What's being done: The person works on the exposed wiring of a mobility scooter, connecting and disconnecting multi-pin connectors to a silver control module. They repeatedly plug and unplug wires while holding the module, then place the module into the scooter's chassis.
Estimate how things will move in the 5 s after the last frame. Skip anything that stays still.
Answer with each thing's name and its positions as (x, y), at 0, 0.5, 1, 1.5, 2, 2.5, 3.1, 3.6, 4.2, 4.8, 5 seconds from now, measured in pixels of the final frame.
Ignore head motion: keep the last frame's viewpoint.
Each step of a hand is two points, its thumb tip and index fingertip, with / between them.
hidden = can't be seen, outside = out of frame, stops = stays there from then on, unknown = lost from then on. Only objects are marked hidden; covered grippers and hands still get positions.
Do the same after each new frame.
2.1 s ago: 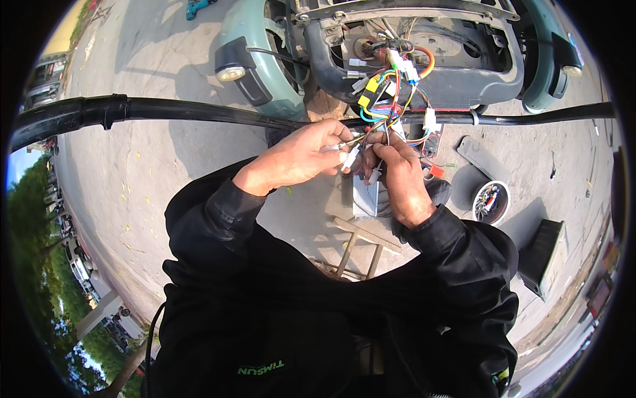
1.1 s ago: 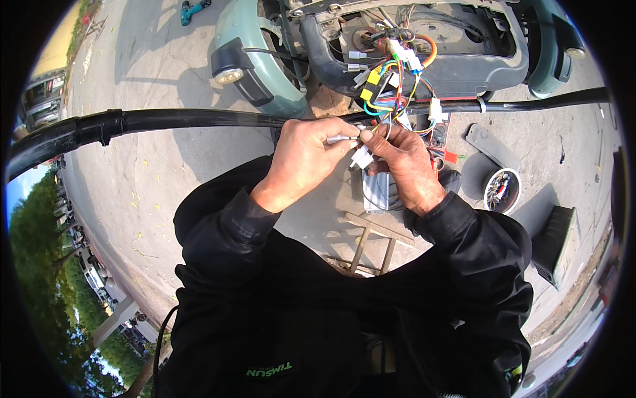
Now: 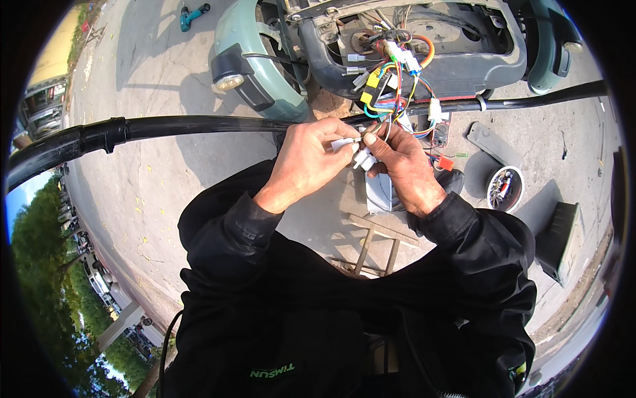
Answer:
multicolored wiring harness with connectors: (396, 93) (393, 94) (396, 93) (397, 91) (394, 96) (395, 96) (393, 95) (393, 95) (387, 97) (405, 97) (418, 93)
left hand: (353, 146)/(354, 138) (360, 146)/(354, 145) (357, 146)/(358, 142) (358, 146)/(357, 142) (362, 141)/(353, 138) (362, 125)/(359, 130) (362, 125)/(359, 131) (373, 145)/(365, 145) (371, 149)/(365, 147) (392, 143)/(383, 132) (414, 137)/(404, 139)
right hand: (366, 132)/(364, 142) (360, 137)/(366, 147) (367, 135)/(364, 141) (367, 135)/(364, 145) (359, 158)/(351, 148) (346, 194)/(347, 182) (346, 227)/(349, 216) (350, 230)/(348, 221) (493, 123)/(497, 123) (453, 159)/(450, 152) (442, 172)/(439, 170)

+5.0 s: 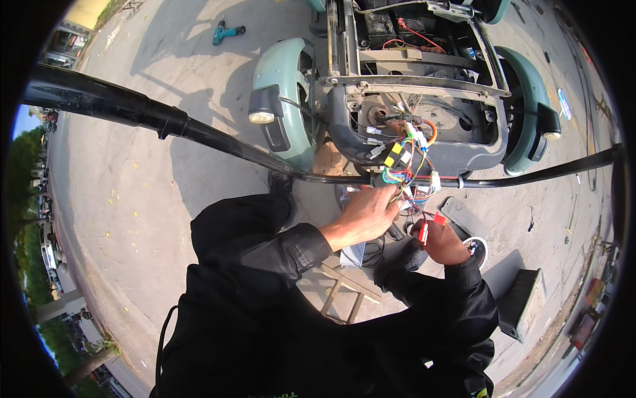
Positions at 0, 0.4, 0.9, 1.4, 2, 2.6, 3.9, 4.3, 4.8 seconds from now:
multicolored wiring harness with connectors: (411, 167) (438, 166) (449, 162) (448, 155) (438, 165) (437, 164) (431, 171) (426, 174) (421, 173)
left hand: (402, 203)/(393, 204) (457, 206)/(449, 205) (477, 196)/(466, 194) (477, 192)/(465, 189) (434, 217)/(421, 203) (416, 183)/(421, 185) (410, 200)/(398, 219) (396, 198)/(389, 222) (399, 238)/(382, 245)
right hand: (418, 235)/(415, 234) (486, 204)/(478, 209) (512, 189)/(497, 202) (501, 194)/(495, 203) (450, 194)/(448, 186) (431, 198)/(431, 192) (414, 218)/(416, 209) (416, 217)/(416, 208) (446, 204)/(442, 192)

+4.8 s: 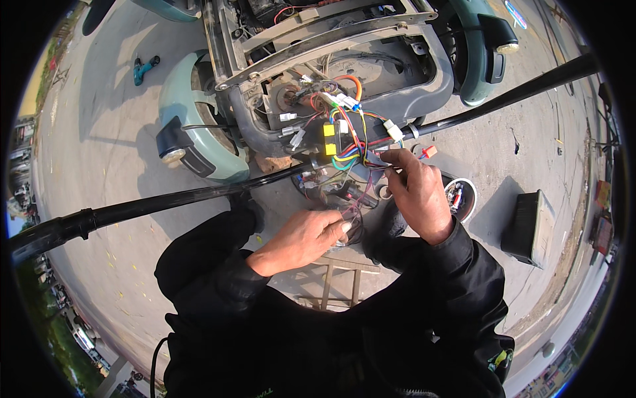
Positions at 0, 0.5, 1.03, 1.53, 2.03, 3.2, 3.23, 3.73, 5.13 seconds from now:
multicolored wiring harness with connectors: (354, 144) (346, 141) (345, 141) (343, 134) (334, 138) (351, 108) (352, 106) (367, 100) (345, 132)
silver finned control module: (346, 139) (346, 139) (346, 139) hidden hidden (335, 170) (335, 168) (358, 165) (343, 157)
left hand: (350, 225)/(338, 234) (364, 229)/(352, 232) (335, 191)/(329, 187) (335, 149)/(324, 131) (307, 152)/(292, 128) (333, 87)/(327, 86) (336, 80)/(330, 78) (343, 108)/(354, 111) (336, 115)/(326, 103)
right hand: (395, 170)/(387, 156) (384, 167)/(383, 156) (354, 206)/(350, 185) (357, 137)/(363, 134) (370, 123)/(371, 124) (360, 99)/(361, 114) (363, 92)/(364, 106) (382, 77)/(376, 84) (358, 137)/(368, 145)

